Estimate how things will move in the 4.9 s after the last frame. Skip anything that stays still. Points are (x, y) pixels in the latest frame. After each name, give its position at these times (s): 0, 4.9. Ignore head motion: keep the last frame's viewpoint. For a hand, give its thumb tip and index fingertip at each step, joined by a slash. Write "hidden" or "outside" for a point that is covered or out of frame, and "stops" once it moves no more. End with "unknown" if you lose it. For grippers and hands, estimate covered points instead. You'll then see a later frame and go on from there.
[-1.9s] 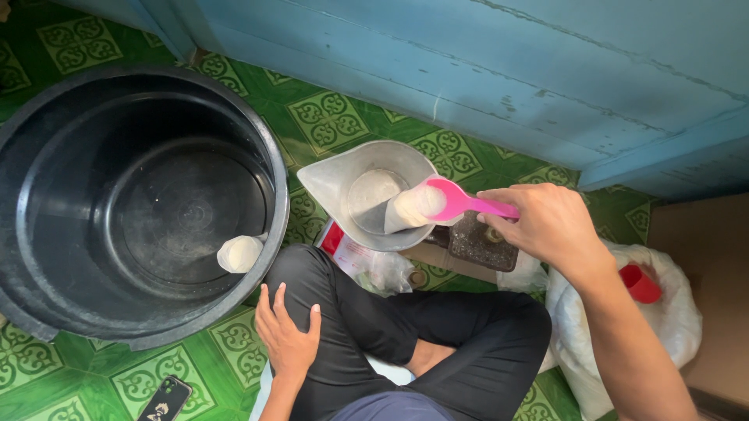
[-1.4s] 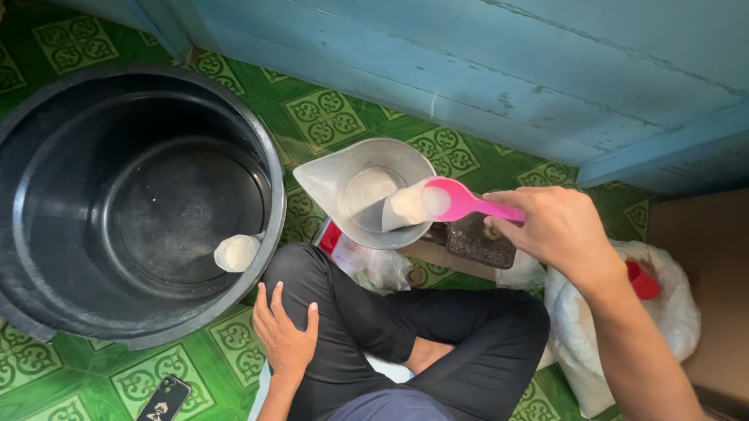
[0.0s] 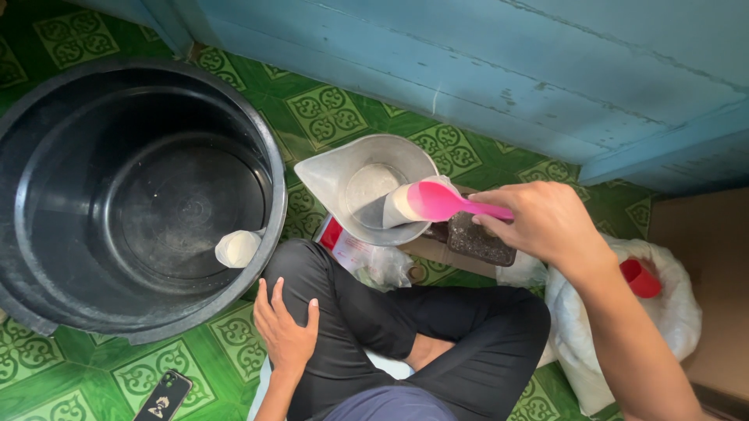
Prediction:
pink plastic spoon: (456, 203) (610, 340)
right hand: (486, 218)/(478, 196) (597, 361)/(612, 355)

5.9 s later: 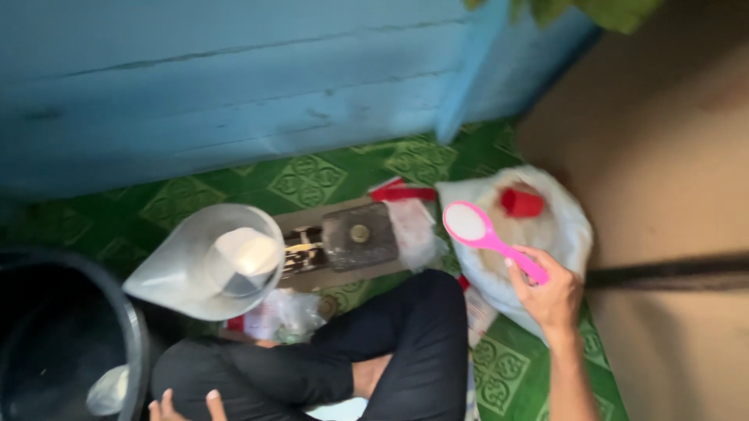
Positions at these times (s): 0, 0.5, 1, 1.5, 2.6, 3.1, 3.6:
pink plastic spoon: (489, 240) (343, 235) (270, 245) (243, 251) (231, 258) (236, 253) (235, 252)
right hand: (513, 267)/(520, 251) (376, 247)/(374, 227) (295, 251)/(294, 228) (265, 253)/(264, 231) (250, 259)/(248, 239) (258, 254)/(255, 235) (258, 254)/(252, 234)

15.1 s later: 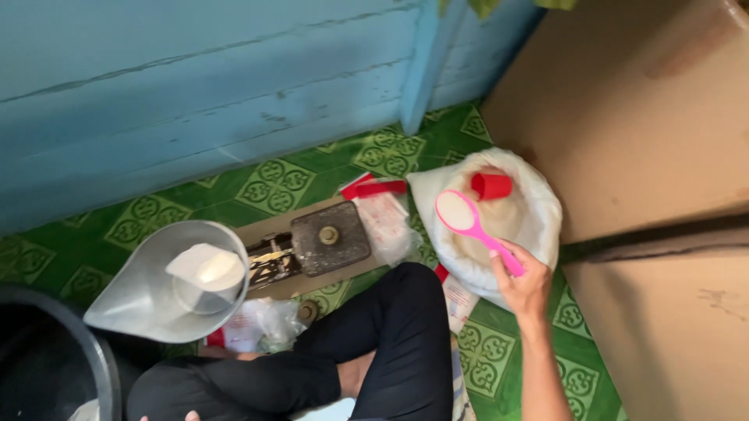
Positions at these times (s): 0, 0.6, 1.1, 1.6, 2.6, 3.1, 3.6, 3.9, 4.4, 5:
pink plastic spoon: (476, 232) (341, 248) (244, 264) (227, 262) (204, 276) (205, 273) (203, 275) (203, 274) (201, 274) (198, 278)
right hand: (492, 256)/(495, 242) (374, 263)/(371, 244) (271, 267)/(270, 246) (248, 262)/(250, 240) (222, 278)/(224, 253) (224, 273)/(226, 252) (222, 274)/(224, 253) (222, 273)/(224, 252) (218, 276)/(223, 251) (217, 278)/(220, 255)

